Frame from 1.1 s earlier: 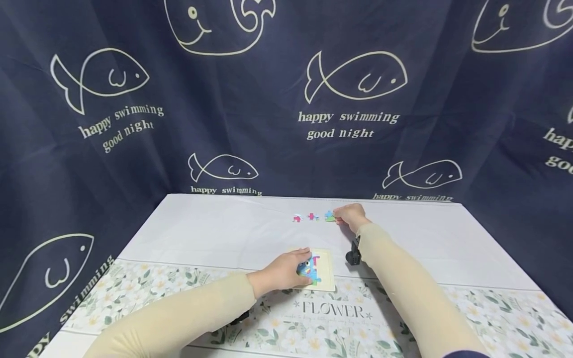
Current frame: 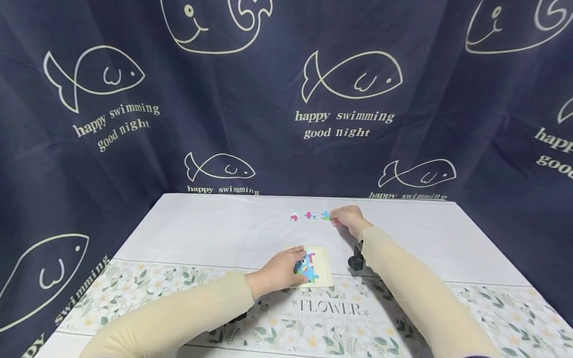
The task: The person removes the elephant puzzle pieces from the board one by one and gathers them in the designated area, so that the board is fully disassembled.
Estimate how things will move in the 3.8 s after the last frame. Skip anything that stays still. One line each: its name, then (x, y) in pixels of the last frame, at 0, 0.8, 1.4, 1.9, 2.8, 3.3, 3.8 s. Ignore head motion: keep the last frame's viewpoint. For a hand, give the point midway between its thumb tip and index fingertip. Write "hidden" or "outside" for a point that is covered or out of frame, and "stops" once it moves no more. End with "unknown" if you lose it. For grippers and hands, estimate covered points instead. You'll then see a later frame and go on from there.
right hand: (338, 215) (330, 227) (319, 245) (319, 247) (315, 254) stops

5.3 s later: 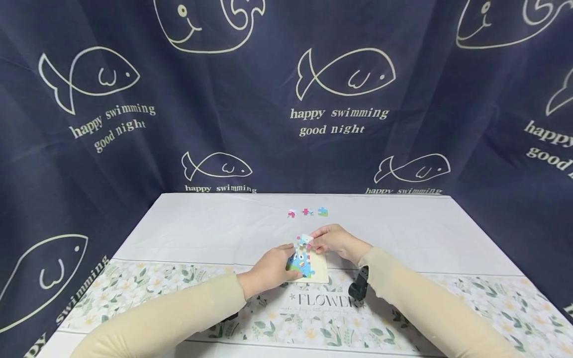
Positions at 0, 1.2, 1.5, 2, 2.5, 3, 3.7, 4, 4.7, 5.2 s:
pale blue puzzle piece with pink tips: (304, 241) (313, 226) (319, 215) (326, 213) (338, 211) stops
right hand: (315, 244) (323, 224) (331, 217) (338, 214) (350, 211) stops

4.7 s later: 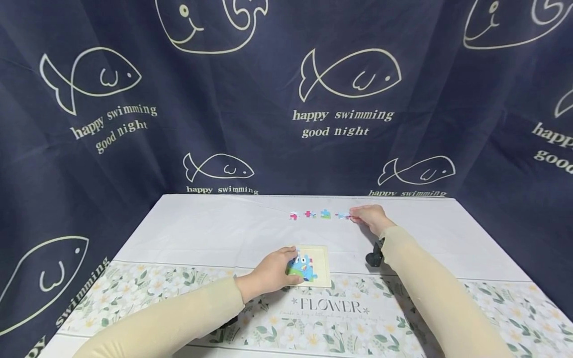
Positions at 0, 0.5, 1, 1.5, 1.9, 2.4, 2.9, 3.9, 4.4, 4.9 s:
right hand: (358, 213) (354, 216) (343, 220) (329, 231) (318, 246) (316, 254) (313, 257) (311, 266) (312, 261) (314, 259)

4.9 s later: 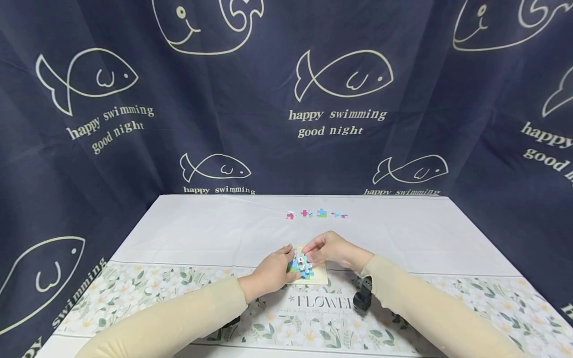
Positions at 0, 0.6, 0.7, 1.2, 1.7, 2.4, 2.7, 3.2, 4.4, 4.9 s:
blue elephant eye puzzle piece: (304, 262) (310, 251) (311, 249) (321, 239) (334, 230) (353, 218) (358, 215) stops
right hand: (311, 257) (317, 246) (318, 244) (328, 234) (343, 227) (363, 216) (368, 213) (365, 211) (368, 212) (361, 211)

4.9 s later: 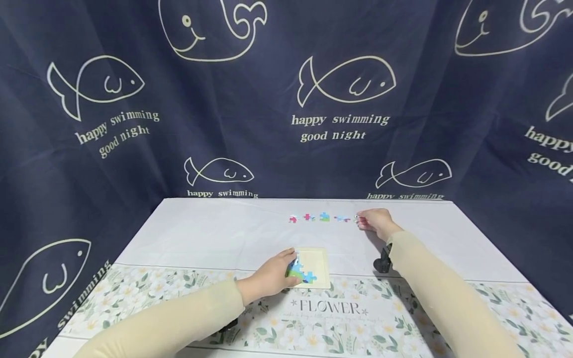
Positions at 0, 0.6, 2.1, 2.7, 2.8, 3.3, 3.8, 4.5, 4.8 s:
blue and green puzzle piece with dark spot: (308, 277) (308, 277) (308, 277) (308, 277) (308, 277) (306, 274) (304, 267) (302, 240) (301, 238)
right hand: (364, 216) (345, 224) (316, 261) (313, 273) (314, 273) (311, 270) (311, 266) (310, 238) (309, 236)

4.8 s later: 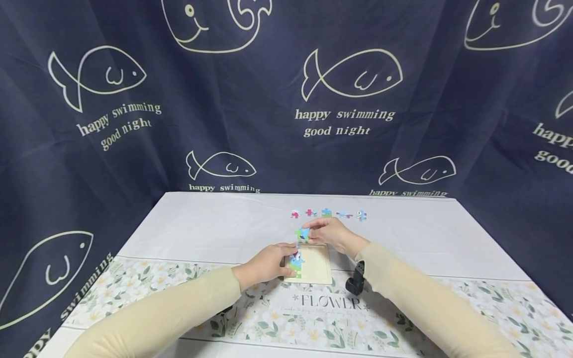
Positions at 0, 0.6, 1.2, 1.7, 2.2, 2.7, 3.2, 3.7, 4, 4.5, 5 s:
left hand: (302, 262) (302, 262) (302, 262) (302, 263) (303, 263) (302, 263) (296, 277) (296, 263) stops
right hand: (311, 231) (309, 227) (306, 227) (305, 227) (307, 226) (307, 226) (308, 225) (308, 234) (307, 242) stops

